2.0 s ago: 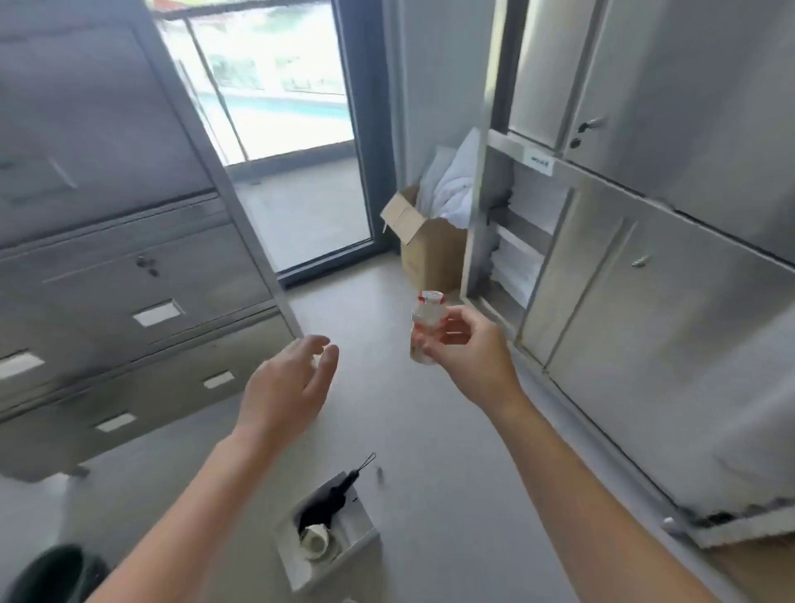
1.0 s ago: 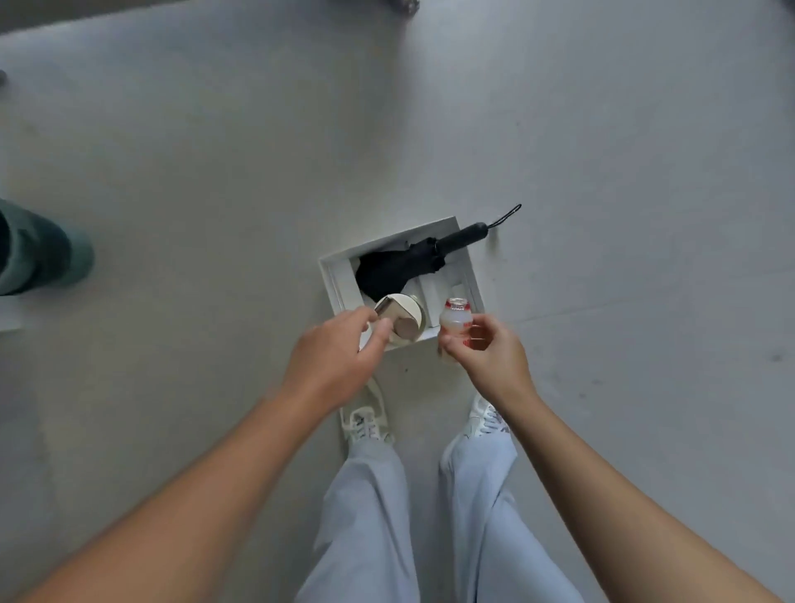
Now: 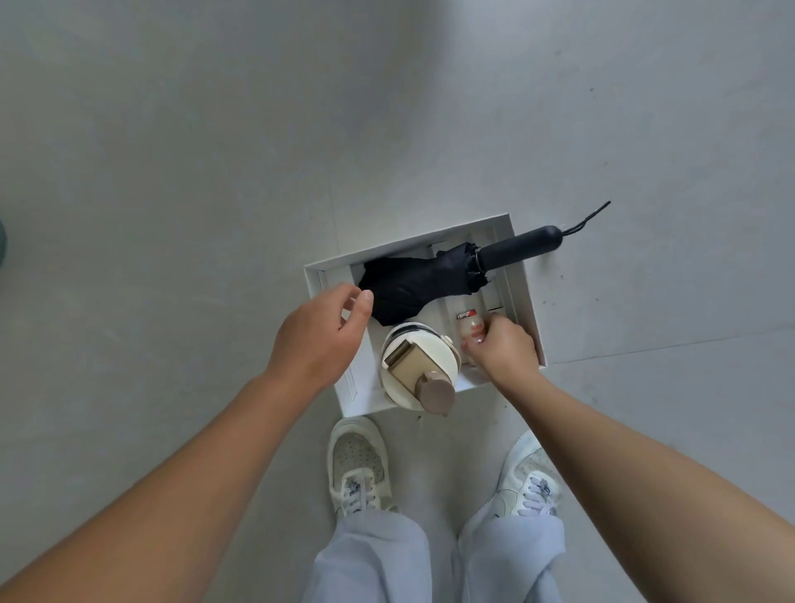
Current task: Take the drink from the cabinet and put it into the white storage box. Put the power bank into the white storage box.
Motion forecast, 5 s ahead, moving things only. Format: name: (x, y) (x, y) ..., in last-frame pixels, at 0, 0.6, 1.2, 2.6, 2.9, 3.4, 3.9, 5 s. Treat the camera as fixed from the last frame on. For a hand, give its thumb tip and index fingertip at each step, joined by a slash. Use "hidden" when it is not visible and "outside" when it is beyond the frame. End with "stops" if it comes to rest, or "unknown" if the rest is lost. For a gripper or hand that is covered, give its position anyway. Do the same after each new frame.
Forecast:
small drink bottle with red top: (471, 333) (516, 335) (516, 335) hidden hidden hidden hidden hidden
left hand: (363, 291)/(365, 306) (346, 211)/(342, 236) unknown
right hand: (466, 340)/(480, 338) (503, 245)/(525, 201) unknown

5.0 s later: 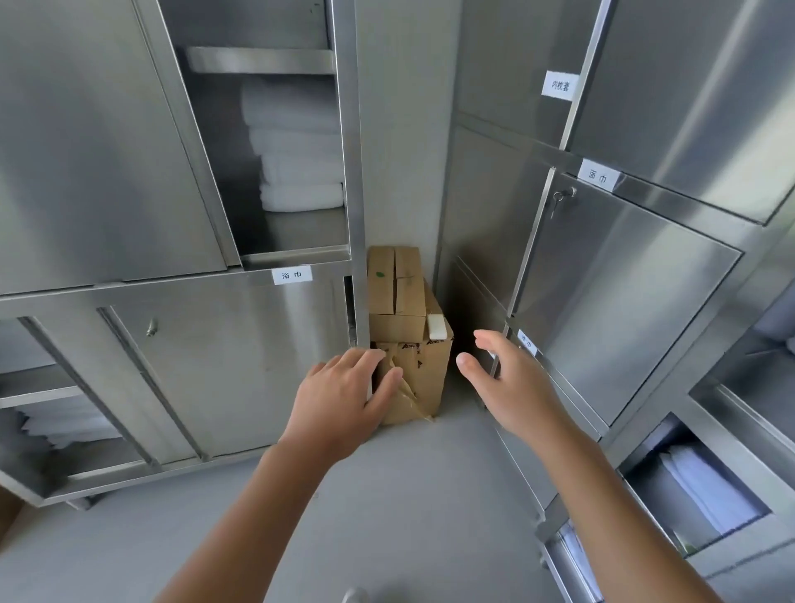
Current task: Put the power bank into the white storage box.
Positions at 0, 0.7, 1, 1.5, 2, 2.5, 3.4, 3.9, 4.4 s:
white power bank with loop cable: (436, 327) (436, 327) (436, 327) (436, 324) (437, 328) (445, 286) (359, 288) (193, 509) outside
left hand: (396, 371)/(385, 364) (419, 265)/(414, 267) (425, 269)/(420, 275) (420, 280)/(415, 288) (417, 292)/(412, 299) (421, 264)/(415, 271) (336, 295)/(323, 305) outside outside
right hand: (463, 353)/(471, 330) (444, 265)/(454, 269) (447, 282)/(454, 284) (429, 317)/(442, 319) (428, 321)/(437, 325) (441, 279)/(446, 278) (367, 288)/(361, 272) (235, 504)/(184, 501) outside

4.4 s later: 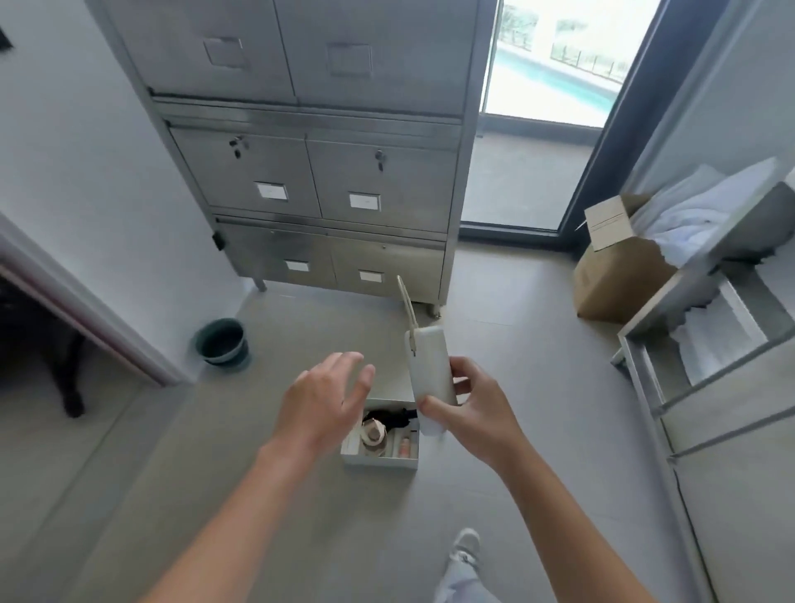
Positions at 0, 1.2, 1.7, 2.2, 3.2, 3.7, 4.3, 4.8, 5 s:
white power bank with loop cable: (431, 377) (375, 286) (379, 355) (379, 423) (407, 434) (400, 436) (398, 442) (394, 436) (392, 436)
left hand: (368, 368)/(363, 362) (342, 272)/(343, 278) (346, 318)/(348, 328) (356, 382)/(356, 387) (385, 403)/(384, 403) (376, 407)/(373, 412) stops
right hand: (424, 401)/(431, 369) (360, 280)/(377, 281) (365, 346)/(379, 350) (368, 414)/(383, 420) (395, 423)/(412, 432) (390, 426)/(404, 435) (393, 438)/(401, 443) (398, 431)/(407, 430) (396, 432)/(403, 432)

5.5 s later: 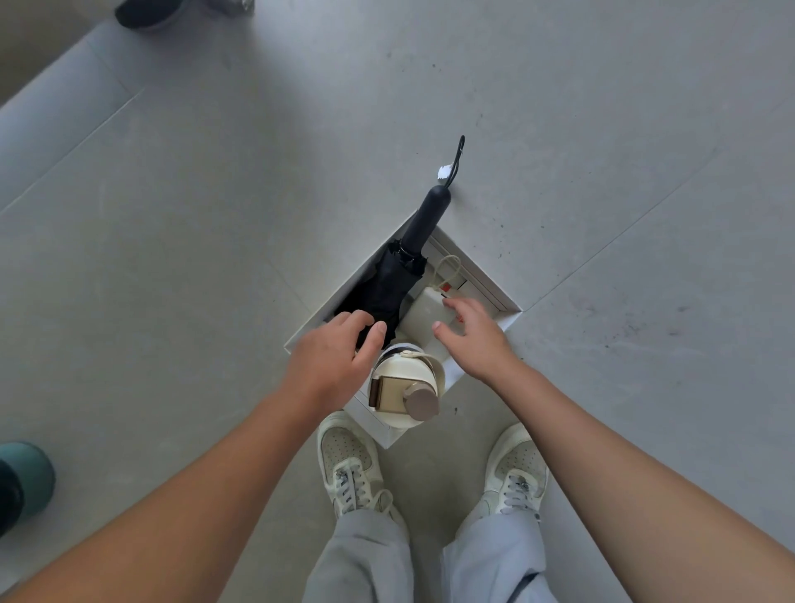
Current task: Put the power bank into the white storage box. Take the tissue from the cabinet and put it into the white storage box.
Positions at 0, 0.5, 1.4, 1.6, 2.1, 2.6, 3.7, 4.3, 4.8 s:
left hand: (378, 322)/(377, 330) (433, 319)/(419, 315) unknown
right hand: (435, 321)/(445, 299) (488, 340)/(490, 320) unknown

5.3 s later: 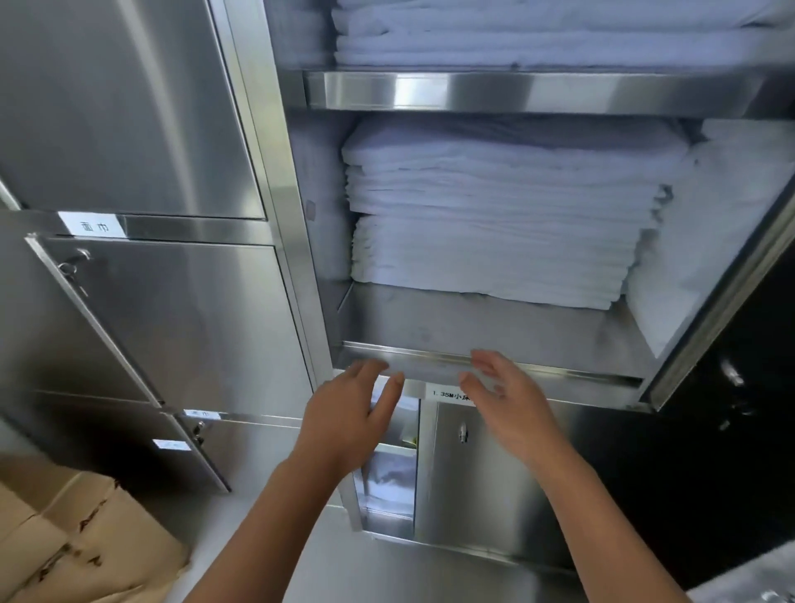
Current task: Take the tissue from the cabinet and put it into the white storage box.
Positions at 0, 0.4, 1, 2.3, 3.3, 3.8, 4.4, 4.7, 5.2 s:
upper steel sliding door with keys: (748, 342) (748, 342) (748, 342) outside (764, 106) (639, 107) (620, 93) (628, 106) (504, 316)
left hand: (399, 373)/(393, 367) (400, 308)/(401, 303) (474, 277)/(484, 281) (547, 240)/(540, 239) (315, 242)/(335, 237) (212, 241)/(247, 238) (190, 236)/(229, 234) (207, 256)/(242, 257) (247, 322)/(283, 318)
right hand: (458, 372)/(466, 353) (449, 314)/(465, 300) (572, 302)/(606, 294) (648, 251)/(683, 238) (424, 244)/(455, 220) (322, 239)/(351, 213) (283, 241)/(310, 208) (287, 252)/(316, 222) (336, 341)/(358, 322)

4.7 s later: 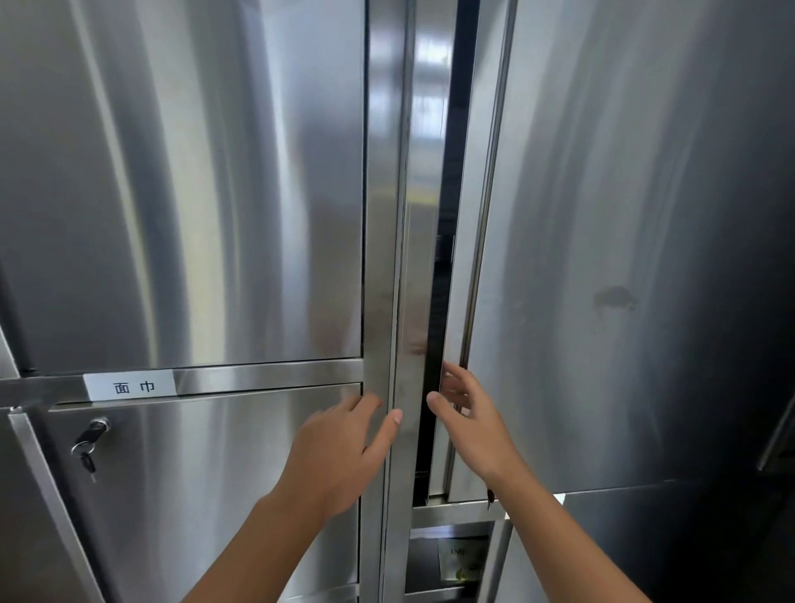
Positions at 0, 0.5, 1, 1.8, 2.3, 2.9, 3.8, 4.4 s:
upper steel sliding door with keys: (615, 255) (533, 418) stops
lower steel sliding door: (609, 550) (609, 550) (609, 550) (609, 550) (609, 550) (579, 555) (619, 573) (662, 585)
left hand: (398, 413)/(389, 405) (438, 478)/(428, 464) (503, 551)/(487, 537) outside (499, 567)/(490, 556) (517, 566)/(500, 535) (579, 556)/(559, 534) (564, 595)/(543, 588)
right hand: (431, 393)/(443, 360) (482, 479)/(487, 452) (545, 556)/(547, 530) outside outside/(536, 590) outside outside outside

